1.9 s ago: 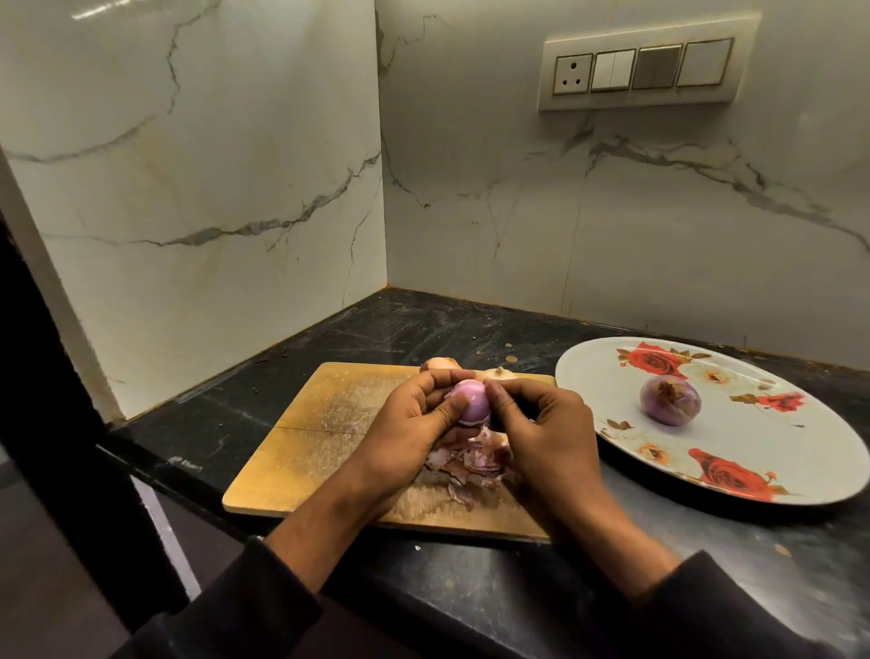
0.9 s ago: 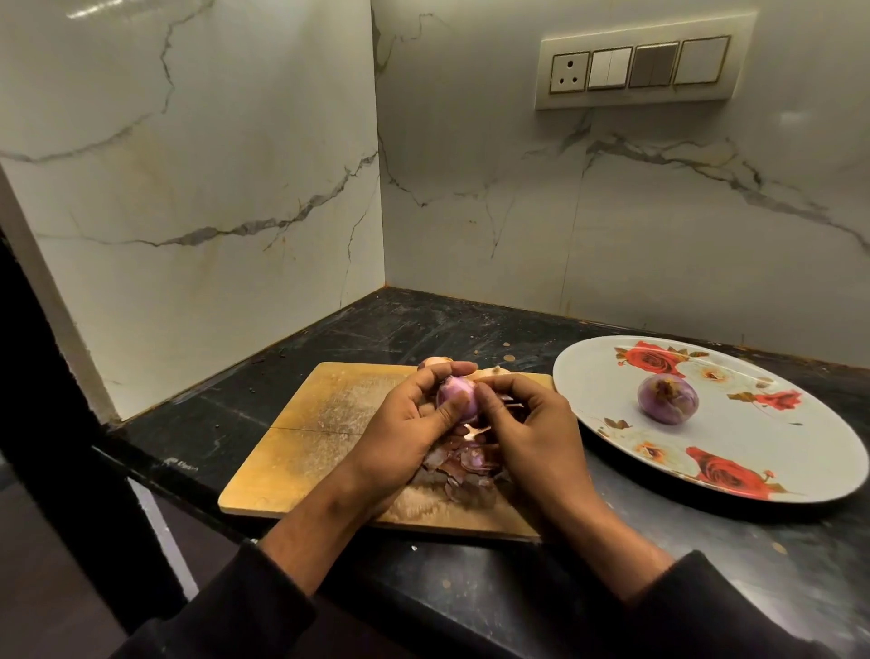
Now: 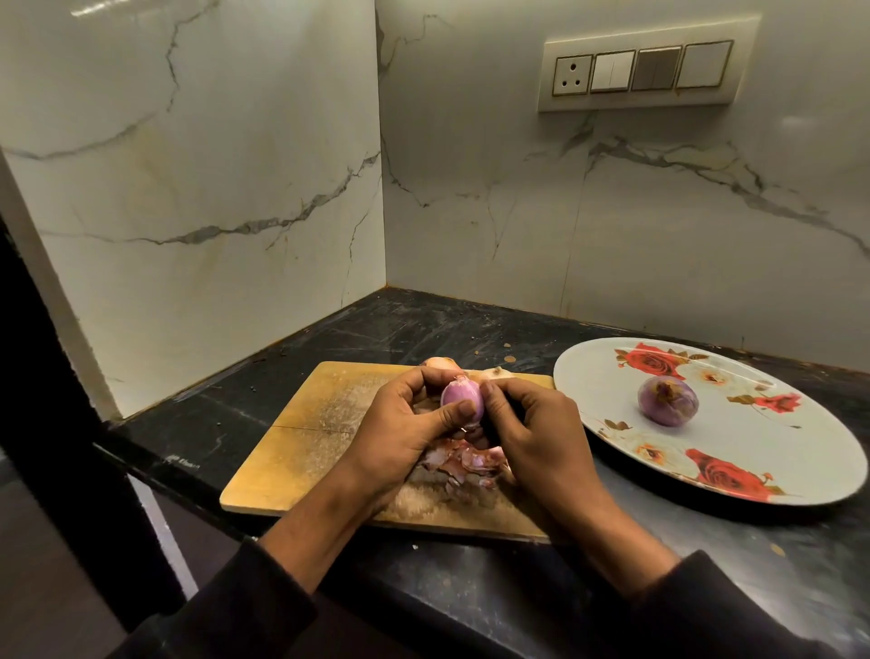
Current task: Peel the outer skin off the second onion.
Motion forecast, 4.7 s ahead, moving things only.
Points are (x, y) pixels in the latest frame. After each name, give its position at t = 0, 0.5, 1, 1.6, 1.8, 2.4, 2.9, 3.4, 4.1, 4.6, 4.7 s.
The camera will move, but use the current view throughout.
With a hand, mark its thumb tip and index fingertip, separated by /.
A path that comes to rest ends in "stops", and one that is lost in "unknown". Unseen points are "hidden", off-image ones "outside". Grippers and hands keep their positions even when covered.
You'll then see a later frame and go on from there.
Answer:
small purple onion: (462, 401) (465, 402) (464, 395) (452, 386) (454, 390) (462, 399) (466, 398) (464, 390) (468, 404) stops
left hand: (473, 412)/(466, 384) (474, 413)/(473, 382) (462, 392)/(473, 365) (451, 383)/(454, 363) (454, 385)/(456, 370) (469, 398)/(455, 383) (469, 399)/(463, 377) (459, 397)/(466, 364) (481, 428)/(481, 382) stops
right hand: (483, 386)/(466, 392) (484, 384)/(471, 389) (484, 386)/(482, 381) (489, 391)/(467, 376) (466, 393)/(464, 365) (480, 384)/(465, 382) (496, 386)/(483, 391) (494, 386)/(484, 361) (482, 387)/(468, 383) (487, 384)/(475, 379) (488, 382)/(478, 377)

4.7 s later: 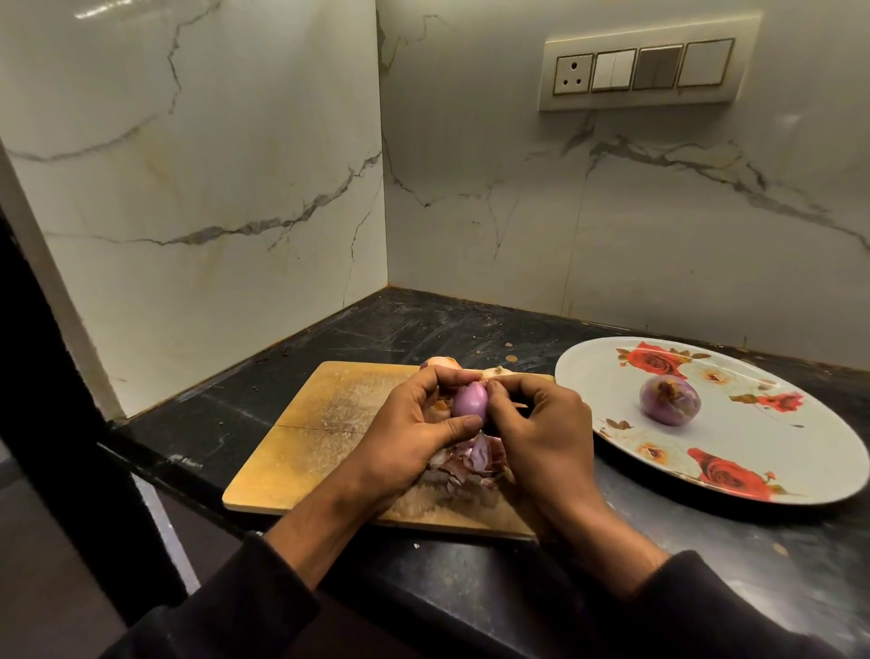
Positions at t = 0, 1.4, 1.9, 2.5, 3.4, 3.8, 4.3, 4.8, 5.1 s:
small purple onion: (470, 404) (463, 388) (464, 393) (461, 393) (451, 388) (452, 388) (458, 389) (451, 381) (459, 388)
left hand: (481, 425)/(484, 380) (473, 400)/(472, 362) (476, 418)/(469, 374) (475, 414)/(466, 371) (455, 377)/(453, 373) (459, 382)/(461, 382) (463, 376)/(463, 386) (463, 386)/(455, 369) (475, 414)/(460, 377)
right hand: (489, 381)/(479, 377) (504, 378)/(494, 376) (486, 380)/(477, 373) (487, 395)/(482, 378) (452, 398)/(462, 402) (469, 388)/(475, 413) (475, 386)/(483, 414) (498, 373)/(491, 398) (484, 376)/(477, 413)

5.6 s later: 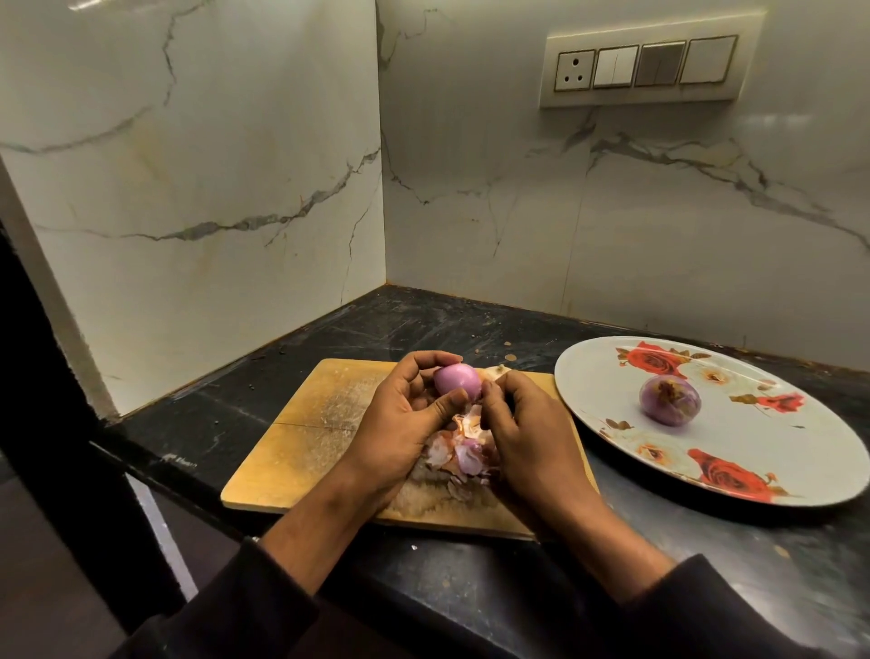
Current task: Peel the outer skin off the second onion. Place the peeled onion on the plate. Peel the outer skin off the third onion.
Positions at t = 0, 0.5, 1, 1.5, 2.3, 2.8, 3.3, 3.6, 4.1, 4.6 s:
small purple onion: (457, 383) (454, 377) (452, 377) (465, 388) (602, 368) (650, 389) (645, 413) stops
left hand: (466, 397)/(458, 363) (459, 396)/(457, 354) (459, 398)/(454, 352) (473, 420)/(471, 362) (589, 391)/(573, 353) (634, 403)/(626, 372) (631, 406)/(623, 367) (572, 378)/(581, 344) (498, 379)/(500, 348) (493, 395)/(496, 358)
right hand: (484, 380)/(481, 411) (467, 387)/(478, 404) (492, 378)/(492, 367) (466, 399)/(472, 364) (592, 371)/(584, 354) (639, 392)/(632, 377) (634, 385)/(624, 366) (582, 374)/(565, 364) (492, 391)/(489, 358) (502, 397)/(510, 347)

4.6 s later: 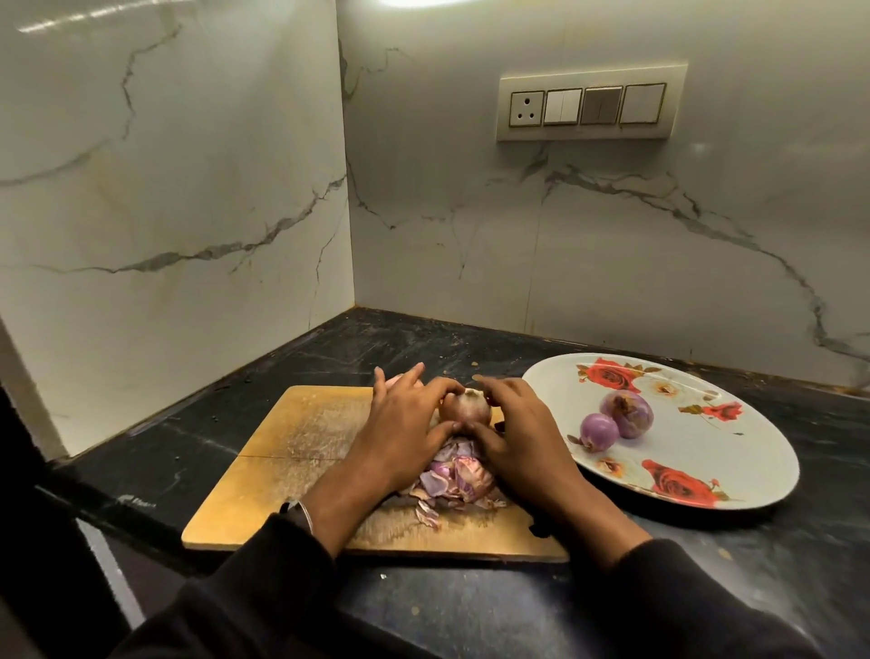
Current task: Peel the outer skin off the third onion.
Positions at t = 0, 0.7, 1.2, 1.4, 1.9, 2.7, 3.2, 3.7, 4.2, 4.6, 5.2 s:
onion with pale orange skin: (465, 410) (469, 397) (457, 420) (459, 416) (468, 412) (486, 410) (485, 413) (485, 409) (496, 401) (477, 413) (457, 408)
left hand: (459, 417)/(462, 380) (477, 419)/(469, 362) (459, 410)/(468, 381) (462, 408)/(470, 383) (456, 427)/(458, 375) (436, 410)/(449, 403) (479, 424)/(454, 419) (456, 417)/(451, 432) (441, 386)/(452, 413) (445, 388)/(447, 379) (450, 406)/(450, 365)
right hand: (468, 419)/(475, 370) (480, 415)/(487, 376) (479, 410)/(483, 426) (482, 394)/(484, 424) (474, 401)/(475, 382) (491, 370)/(465, 392) (500, 381)/(469, 391) (482, 387)/(468, 385) (490, 385)/(486, 353) (460, 437)/(464, 376) (477, 408)/(473, 387)

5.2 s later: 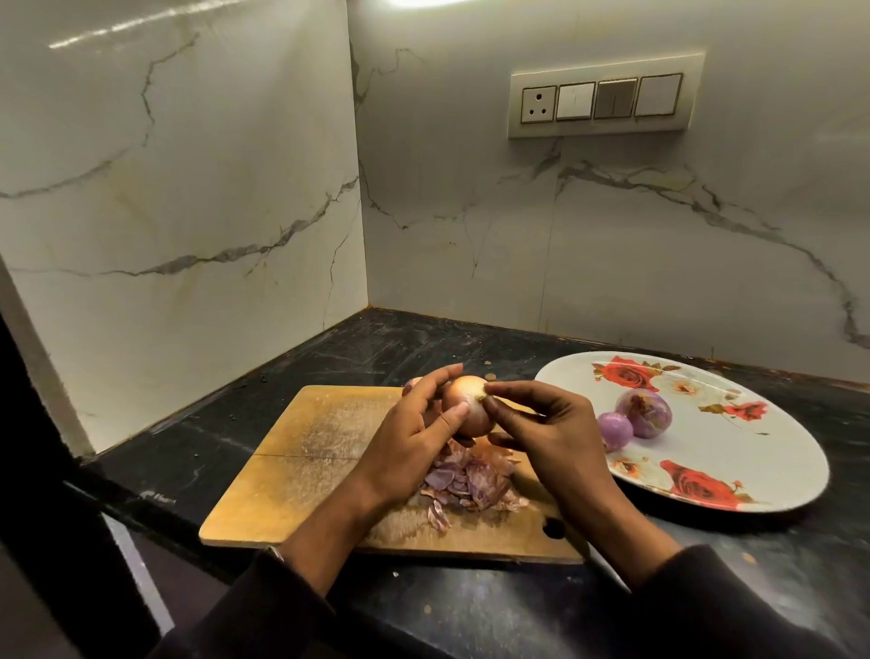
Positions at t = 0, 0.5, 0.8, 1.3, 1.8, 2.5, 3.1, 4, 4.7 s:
onion with pale orange skin: (469, 406) (469, 416) (468, 416) (464, 412) (462, 410) (447, 404) (451, 414) (457, 415) (460, 415)
left hand: (462, 405)/(462, 364) (472, 412)/(475, 376) (470, 407)/(474, 375) (455, 395)/(467, 378) (472, 412)/(465, 374) (445, 393)/(453, 367) (457, 404)/(464, 382) stops
right hand: (489, 407)/(485, 385) (481, 412)/(486, 413) (484, 408)/(487, 404) (487, 397)/(483, 389) (493, 402)/(490, 399) (482, 404)/(477, 383) (474, 414)/(469, 406) (477, 405)/(473, 397) (486, 389)/(484, 394)

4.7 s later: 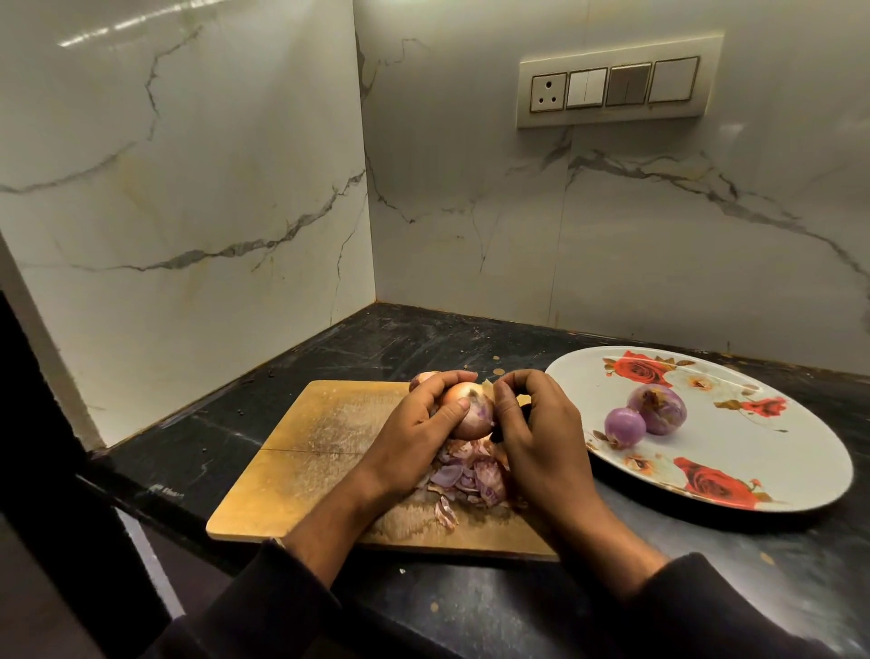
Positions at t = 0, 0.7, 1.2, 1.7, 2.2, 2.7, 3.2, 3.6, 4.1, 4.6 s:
left hand: (462, 397)/(478, 377) (453, 394)/(475, 376) (458, 397)/(478, 376) (451, 392)/(463, 363) (461, 398)/(473, 374) (462, 397)/(473, 370) (466, 402)/(478, 376) (461, 393)/(469, 374) (475, 406)/(478, 375) (472, 402)/(482, 377)
right hand: (495, 384)/(492, 389) (519, 389)/(514, 392) (497, 391)/(492, 384) (501, 407)/(491, 387) (484, 405)/(480, 391) (485, 415)/(478, 404) (482, 413)/(476, 407) (479, 403)/(478, 387) (477, 402)/(479, 395) (481, 400)/(487, 403)

